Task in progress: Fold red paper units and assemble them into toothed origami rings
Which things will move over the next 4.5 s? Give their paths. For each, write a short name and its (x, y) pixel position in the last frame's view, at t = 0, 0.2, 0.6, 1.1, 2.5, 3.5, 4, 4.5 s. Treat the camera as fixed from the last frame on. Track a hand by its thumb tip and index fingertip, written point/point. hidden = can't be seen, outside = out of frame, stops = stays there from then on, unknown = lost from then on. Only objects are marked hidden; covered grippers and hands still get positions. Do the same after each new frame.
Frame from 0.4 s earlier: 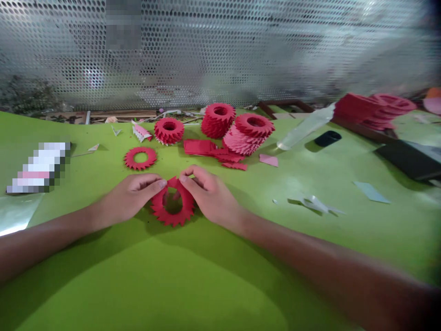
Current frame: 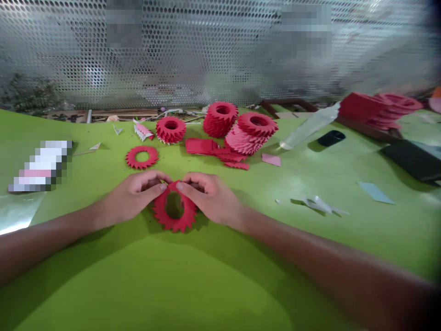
red toothed paper ring: (175, 206) (178, 200) (176, 205) (175, 204) (176, 204) (178, 191) (179, 203) (171, 206)
left hand: (170, 184)/(172, 186) (168, 182)/(170, 185) (172, 184)/(164, 197) (175, 192)/(170, 180) (175, 191)/(171, 173) (158, 174)/(168, 185) (163, 205)/(172, 205) (165, 207)/(173, 209)
right hand: (175, 183)/(184, 198) (180, 178)/(182, 193) (176, 181)/(182, 200) (176, 180)/(182, 195) (176, 180)/(180, 194) (184, 186)/(178, 182) (179, 206)/(177, 205) (179, 207)/(179, 211)

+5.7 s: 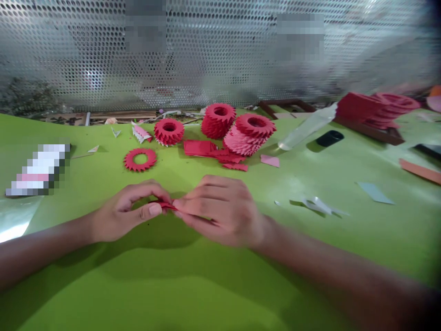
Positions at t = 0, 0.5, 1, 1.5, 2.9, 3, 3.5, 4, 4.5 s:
red toothed paper ring: (170, 207) (175, 207) (171, 205) (171, 206) (170, 194) (169, 196) (164, 200) (164, 205) (173, 193)
left hand: (165, 206)/(171, 207) (172, 207)/(170, 211) (170, 197)/(169, 182) (167, 198)/(169, 186) (167, 215)/(172, 168) (169, 221)/(172, 166) (174, 228)/(177, 169) (172, 228)/(180, 177) (165, 215)/(169, 203)
right hand: (175, 211)/(176, 213) (175, 208)/(171, 210) (172, 194)/(174, 184) (180, 193)/(178, 191) (179, 175)/(175, 179) (178, 177)/(175, 184) (167, 186)/(172, 196) (164, 202)/(178, 206) (182, 190)/(191, 192)

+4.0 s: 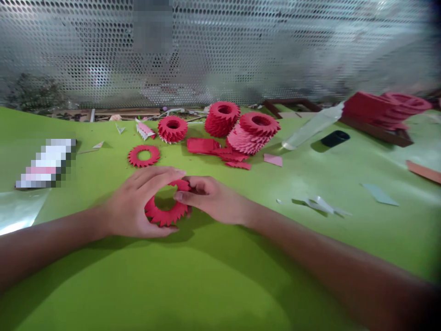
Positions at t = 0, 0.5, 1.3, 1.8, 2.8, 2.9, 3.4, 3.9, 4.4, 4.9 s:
red toothed paper ring: (167, 200) (176, 190) (171, 211) (174, 221) (171, 220) (172, 222) (172, 227) (173, 228) (171, 224) (174, 213)
left hand: (174, 223)/(183, 174) (167, 211)/(171, 200) (171, 184)/(169, 188) (177, 194)/(169, 204) (171, 192)/(160, 206) (172, 192)/(163, 206) (174, 195)/(163, 208) (174, 198)/(159, 210) (173, 193)/(160, 206) (170, 187)/(157, 202)
right hand: (167, 198)/(181, 202) (185, 186)/(194, 189) (174, 187)/(173, 197) (173, 195)/(175, 200) (170, 198)/(175, 203) (170, 199)/(175, 205) (169, 202)/(177, 208) (169, 204)/(177, 209) (169, 200)/(177, 206) (171, 193)/(180, 205)

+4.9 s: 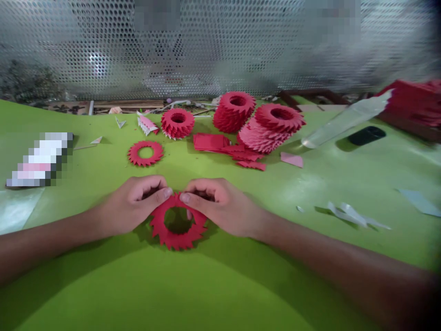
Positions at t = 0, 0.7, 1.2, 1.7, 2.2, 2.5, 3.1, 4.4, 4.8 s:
red toothed paper ring: (178, 221) (179, 229) (180, 225) (179, 227) (179, 227) (179, 225) (178, 225) (176, 233) (175, 225)
left hand: (174, 190)/(159, 206) (179, 198)/(165, 212) (176, 192)/(161, 207) (178, 195)/(170, 208) (178, 195)/(165, 210) (180, 200)/(173, 203) (178, 194)/(168, 208) (179, 198)/(170, 211) (174, 192)/(159, 209)

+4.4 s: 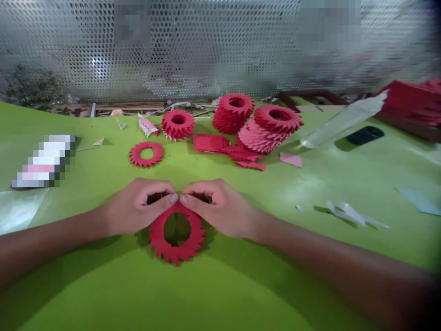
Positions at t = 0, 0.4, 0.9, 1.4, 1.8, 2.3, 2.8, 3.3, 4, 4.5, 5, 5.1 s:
red toothed paper ring: (177, 232) (176, 224) (179, 231) (179, 228) (178, 223) (176, 214) (176, 218) (177, 214) (177, 213) (179, 205) (168, 209) (167, 210)
left hand: (179, 197)/(170, 211) (174, 192)/(160, 208) (178, 195)/(168, 210) (176, 194)/(168, 209) (172, 189)/(163, 204) (172, 197)/(172, 190) (170, 202)/(173, 197) (171, 201)/(170, 189) (170, 199)/(168, 197) (174, 197)/(170, 182) (177, 181)/(172, 191) (172, 174)/(171, 185)
right hand: (178, 199)/(184, 212) (179, 191)/(185, 207) (179, 198)/(183, 209) (179, 193)/(185, 208) (184, 191)/(183, 200) (184, 203)/(180, 188) (186, 205)/(179, 197) (185, 201)/(178, 190) (187, 200)/(182, 193) (183, 194)/(180, 183) (170, 196)/(175, 191) (172, 191)/(176, 193)

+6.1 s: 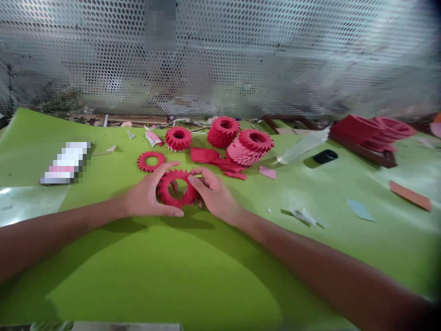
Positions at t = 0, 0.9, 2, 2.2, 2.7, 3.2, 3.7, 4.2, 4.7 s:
red toothed paper ring: (178, 188) (174, 184) (180, 197) (182, 200) (182, 195) (178, 193) (177, 198) (176, 205) (185, 190)
left hand: (184, 215)/(180, 165) (182, 207)/(173, 163) (174, 177)/(169, 193) (177, 183)/(165, 197) (178, 186)/(175, 181) (184, 219)/(184, 168) (184, 228)/(185, 171) (186, 227)/(193, 179) (175, 215)/(179, 196)
right hand: (187, 176)/(187, 179) (183, 182)/(183, 181) (183, 183)/(183, 189) (182, 183)/(183, 192) (184, 179)/(183, 187) (185, 179)/(183, 185) (181, 181)/(181, 191) (180, 182)/(179, 196) (184, 173)/(186, 188)

